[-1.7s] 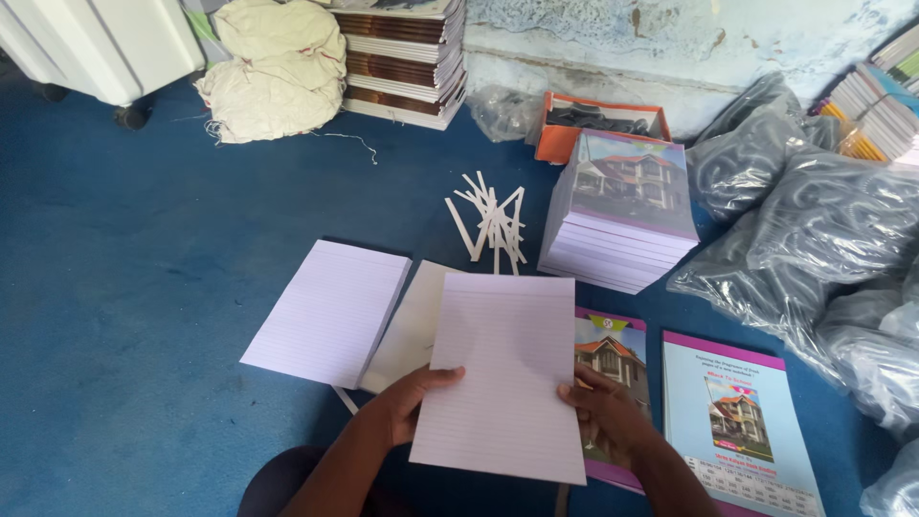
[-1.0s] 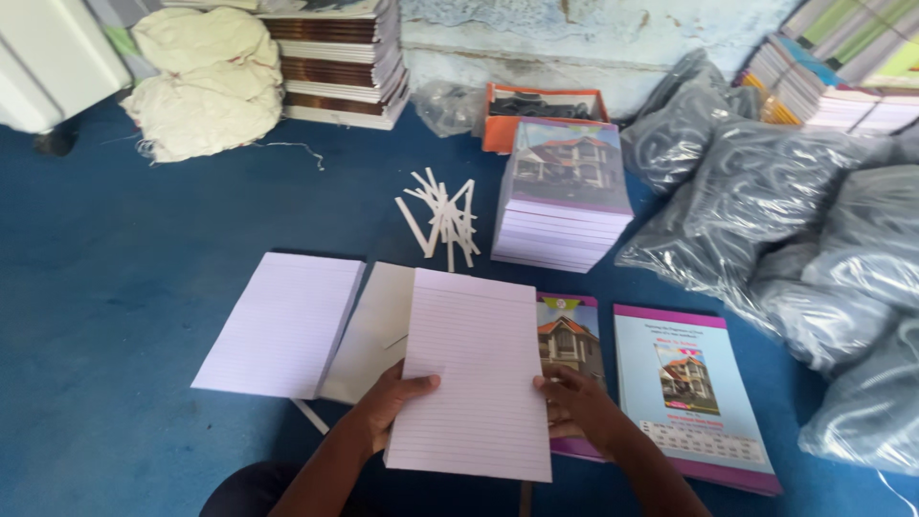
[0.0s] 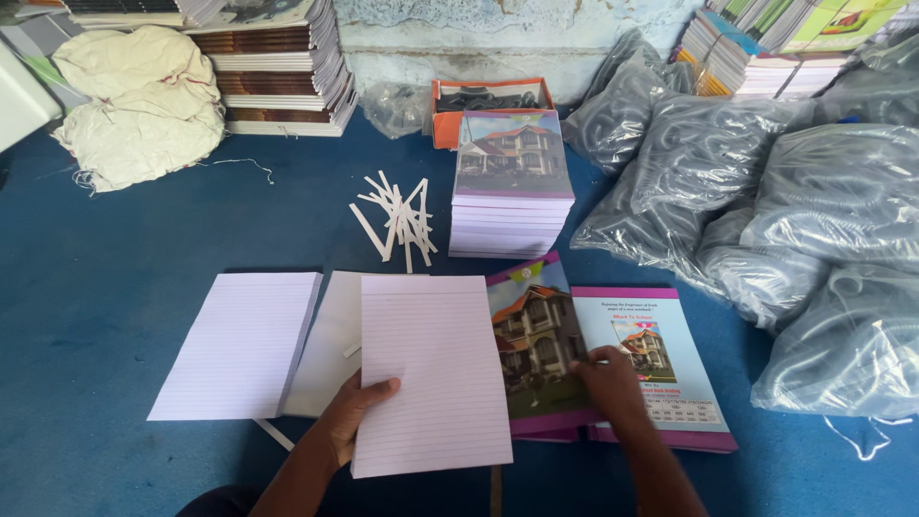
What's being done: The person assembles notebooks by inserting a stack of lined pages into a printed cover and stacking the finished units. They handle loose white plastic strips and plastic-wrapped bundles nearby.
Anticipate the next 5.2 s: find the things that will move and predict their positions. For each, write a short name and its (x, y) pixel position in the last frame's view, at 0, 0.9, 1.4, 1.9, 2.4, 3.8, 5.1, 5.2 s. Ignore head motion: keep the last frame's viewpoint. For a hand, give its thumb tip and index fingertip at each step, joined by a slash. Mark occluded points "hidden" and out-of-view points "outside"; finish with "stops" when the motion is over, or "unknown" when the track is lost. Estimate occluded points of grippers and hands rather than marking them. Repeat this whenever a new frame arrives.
stack of lined pages: (431, 372) (470, 376) (456, 380) (464, 383) (467, 384) stops
front cover with house picture: (528, 348) (602, 313) (550, 357) (502, 367) (476, 374) stops
light blue back cover with white reverse: (649, 359) (649, 359) (649, 359) (649, 359) (649, 359) (649, 359) (617, 318) (613, 302)
left hand: (401, 380)/(389, 369) (445, 380)/(433, 367) (440, 379)/(434, 371) (420, 360)/(432, 372) (405, 357)/(435, 370) (440, 384)/(429, 365) stops
right hand: (572, 366)/(587, 362) (650, 350)/(657, 344) (607, 381)/(611, 370) (551, 389)/(569, 368) (524, 392)/(543, 359) (516, 400)/(536, 383) (622, 345)/(631, 348) (626, 332)/(639, 330)

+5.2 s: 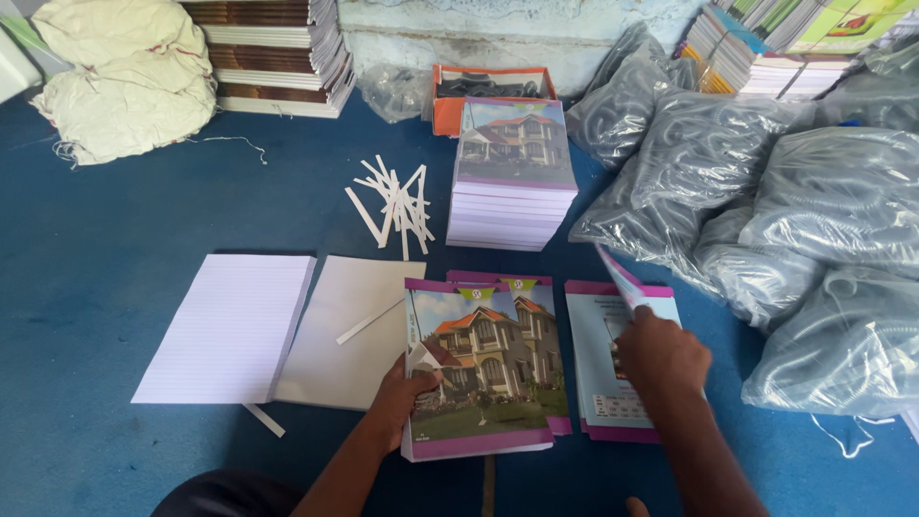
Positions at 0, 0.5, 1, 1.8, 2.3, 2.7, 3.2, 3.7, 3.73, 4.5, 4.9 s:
stack of lined pages: (472, 375) (470, 367) (408, 322) (511, 343) (520, 344) (519, 347) (514, 358) stops
front cover with house picture: (474, 366) (475, 355) (401, 309) (511, 334) (522, 335) (520, 338) (517, 352) stops
light blue back cover with white reverse: (627, 299) (608, 322) (554, 338) (529, 385) (527, 391) (524, 390) hidden hidden hidden hidden hidden
clear plastic cover sheet: (352, 332) (352, 332) (352, 332) (352, 332) (352, 332) (352, 332) (352, 332) (352, 332) (352, 332) (352, 332) (408, 335)
thin white strip: (370, 320) (370, 320) (370, 320) (370, 320) (370, 320) (370, 320) (370, 320) (370, 320) (370, 320) (448, 313) (460, 342)
left hand: (439, 375)/(434, 354) (434, 371)/(428, 343) (374, 335)/(388, 322) (477, 349)/(473, 328) (489, 349)/(481, 330) (488, 350)/(484, 331) (486, 356)/(482, 339) (466, 333)/(450, 354) (458, 332)/(443, 350) (444, 343)/(443, 331) (415, 366)/(398, 354)
right hand: (629, 330)/(641, 328) (655, 330)/(658, 304) (608, 344)/(611, 318) (578, 363)/(569, 357) (586, 368)/(570, 360) (582, 353)/(566, 374) (554, 369)/(561, 365) (548, 377)/(562, 363) stops

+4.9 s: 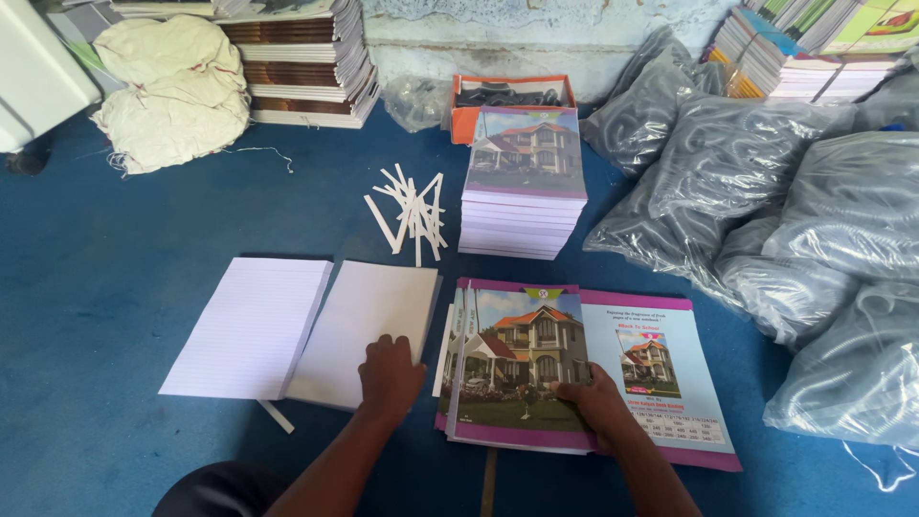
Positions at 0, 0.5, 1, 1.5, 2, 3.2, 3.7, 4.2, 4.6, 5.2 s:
stack of lined pages: (520, 368) (520, 369) (522, 369) (523, 368) (523, 370) (524, 371) (527, 339) (500, 321) (503, 329) (515, 327)
front cover with house picture: (524, 362) (525, 364) (526, 363) (528, 363) (528, 363) (526, 364) (527, 336) (505, 332) (507, 342) (516, 340)
clear plastic cover sheet: (365, 335) (382, 339) (458, 354) (479, 360) (497, 362) (524, 366) (524, 339) (502, 334) (504, 344) (514, 342)
left hand: (421, 369)/(405, 357) (421, 342)/(415, 352) (508, 357)/(503, 363) (483, 373)/(457, 332) (515, 392)/(492, 353) (477, 398)/(454, 362) (455, 321)/(424, 278) (446, 324)/(434, 290) (443, 330)/(430, 308) (433, 337)/(432, 308)
right hand: (555, 386)/(574, 372) (554, 385)/(572, 375) (555, 387)/(576, 372) (557, 387)/(571, 372) (558, 371)/(565, 374) (553, 382)/(565, 373) (562, 343)/(558, 297) (554, 331)/(522, 288) (554, 332)/(542, 299) (595, 346)/(597, 328)

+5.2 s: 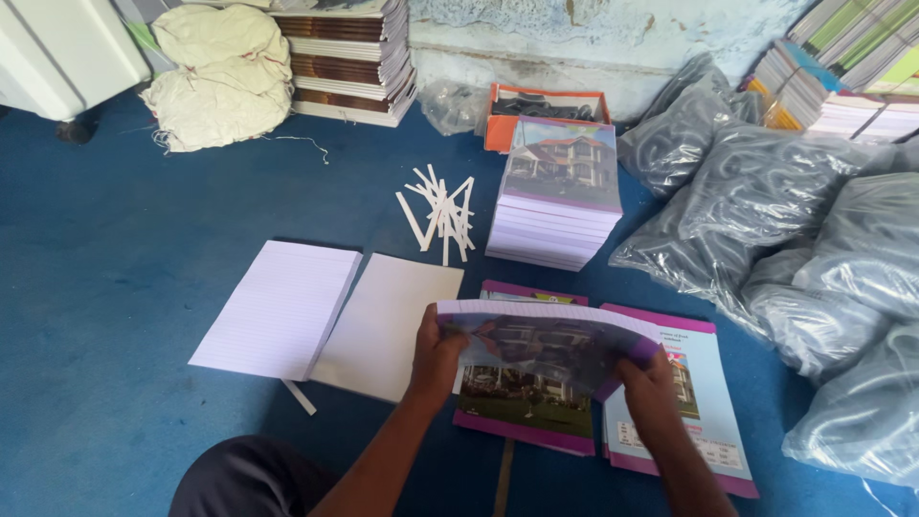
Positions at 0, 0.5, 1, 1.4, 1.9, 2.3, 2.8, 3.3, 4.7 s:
stack of lined pages: (543, 337) (542, 339) (542, 339) (540, 331) (540, 338) (541, 338) (544, 339) (535, 342) (567, 320)
front cover with house picture: (543, 350) (542, 351) (542, 354) (540, 345) (540, 352) (541, 350) (544, 353) (532, 355) (567, 329)
clear plastic cover sheet: (543, 352) (542, 353) (542, 354) (540, 347) (540, 353) (541, 352) (544, 353) (532, 355) (567, 329)
left hand: (463, 339)/(463, 311) (452, 327)/(452, 303) (455, 333)/(455, 312) (460, 332)/(458, 313) (456, 337)/(460, 315) (460, 338)/(466, 314) (461, 340)/(468, 319) (456, 340)/(464, 319) (507, 313)/(504, 302)
right hand: (620, 364)/(623, 346) (614, 358)/(612, 345) (614, 358)/(615, 342) (612, 358)/(612, 345) (612, 359)/(610, 345) (614, 357)/(608, 345) (618, 348)/(627, 293) (526, 346)/(523, 285) (600, 335)/(599, 327)

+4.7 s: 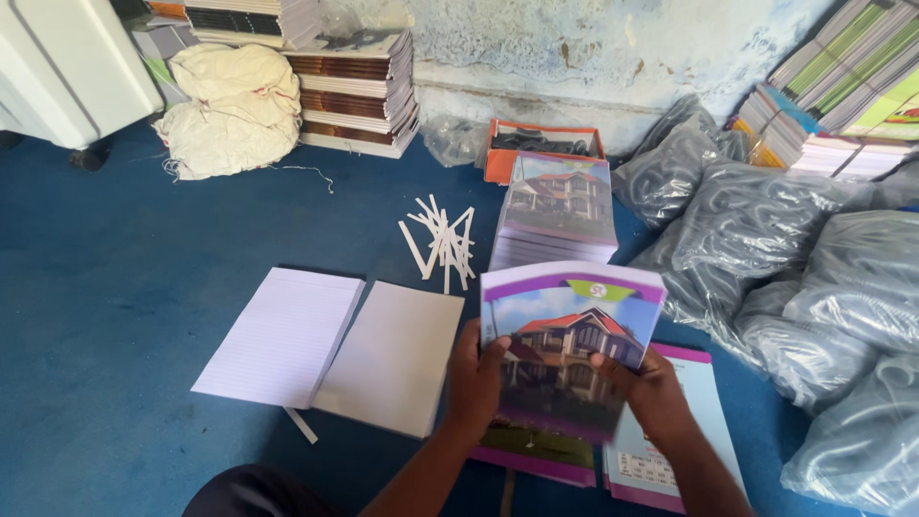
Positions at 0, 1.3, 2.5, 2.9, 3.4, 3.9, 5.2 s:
stack of lined pages: (563, 345) (559, 356) (552, 346) (552, 347) (552, 341) (553, 341) (569, 202)
front cover with house picture: (563, 353) (559, 367) (552, 357) (552, 357) (552, 351) (552, 351) (569, 199)
clear plastic cover sheet: (563, 353) (559, 367) (552, 357) (552, 357) (552, 351) (552, 351) (569, 199)
left hand: (505, 338)/(502, 327) (506, 361)/(486, 329) (496, 365)/(472, 340) (494, 365)/(484, 349) (493, 360)/(477, 335) (496, 358)/(482, 342) (527, 185)/(530, 189)
right hand: (596, 360)/(594, 352) (584, 375)/(598, 352) (579, 377)/(592, 354) (578, 376)/(589, 354) (579, 374)/(590, 350) (579, 371)/(590, 347) (617, 199)/(615, 197)

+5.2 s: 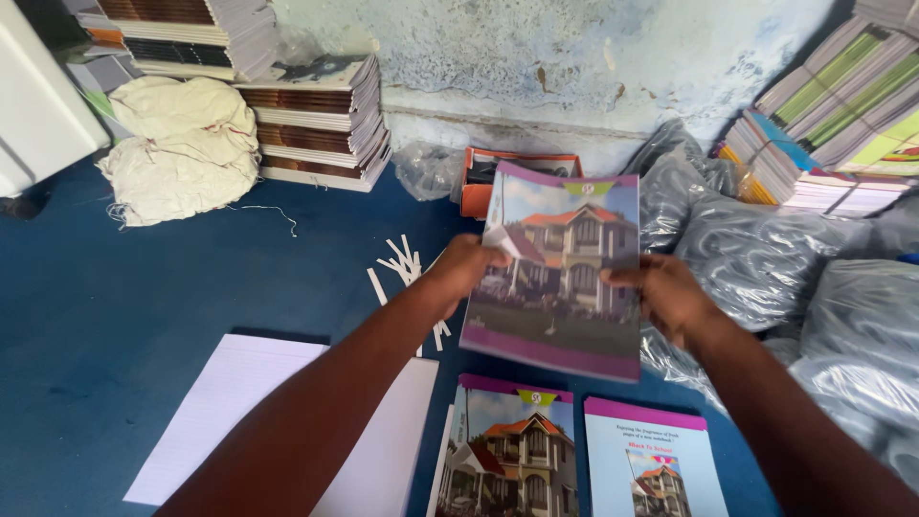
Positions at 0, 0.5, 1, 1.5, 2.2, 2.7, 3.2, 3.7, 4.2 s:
stack of lined pages: (556, 276) (554, 244) (547, 248) (542, 255) (543, 255) (542, 256) (544, 253) (541, 255) (540, 248)
front cover with house picture: (556, 273) (554, 240) (547, 244) (542, 251) (543, 251) (542, 252) (544, 250) (540, 251) (540, 243)
clear plastic cover sheet: (556, 273) (554, 240) (547, 244) (542, 251) (543, 251) (542, 252) (544, 250) (540, 251) (540, 243)
left hand: (507, 257)/(511, 258) (513, 227)/(514, 233) (509, 234)/(508, 237) (506, 240)/(507, 243) (507, 241)/(507, 243) (505, 241)/(493, 241) (505, 247)/(503, 220) (508, 240)/(507, 214) (492, 250)/(486, 226)
right hand: (611, 276)/(608, 269) (595, 238)/(596, 236) (582, 240)/(583, 241) (576, 248)/(576, 247) (574, 254)/(592, 265) (572, 262)/(596, 267) (574, 256)/(582, 247) (583, 246)/(580, 245) (583, 249)/(584, 243)

